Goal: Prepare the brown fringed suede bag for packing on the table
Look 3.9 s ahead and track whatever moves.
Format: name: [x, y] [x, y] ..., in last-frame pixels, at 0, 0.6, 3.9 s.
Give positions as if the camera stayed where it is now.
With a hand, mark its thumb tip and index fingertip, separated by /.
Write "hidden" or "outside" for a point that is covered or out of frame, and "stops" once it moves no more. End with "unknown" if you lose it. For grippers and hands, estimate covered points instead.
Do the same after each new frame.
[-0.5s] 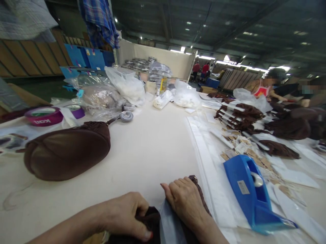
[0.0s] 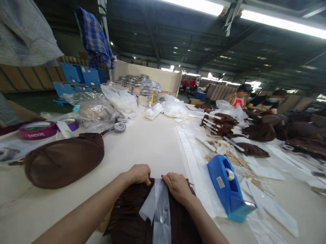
brown fringed suede bag with translucent wrap: [153, 213] [156, 216] [162, 198]
left hand: [148, 184]/[149, 178] [154, 181]/[149, 180] [125, 213]/[126, 203]
right hand: [165, 173]/[167, 182] [160, 179]/[163, 184] [174, 224]/[164, 212]

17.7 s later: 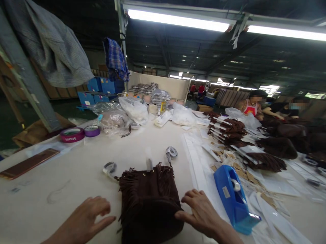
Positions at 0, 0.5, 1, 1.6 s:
brown fringed suede bag with oval base: [150, 202] [149, 203] [147, 203] [151, 191]
left hand: [114, 215]/[108, 217] [121, 218]/[133, 200] [133, 218]/[140, 198] [127, 207]/[125, 192]
right hand: [175, 212]/[181, 209] [175, 189]/[176, 191] [166, 218]/[160, 201] [174, 206]/[175, 193]

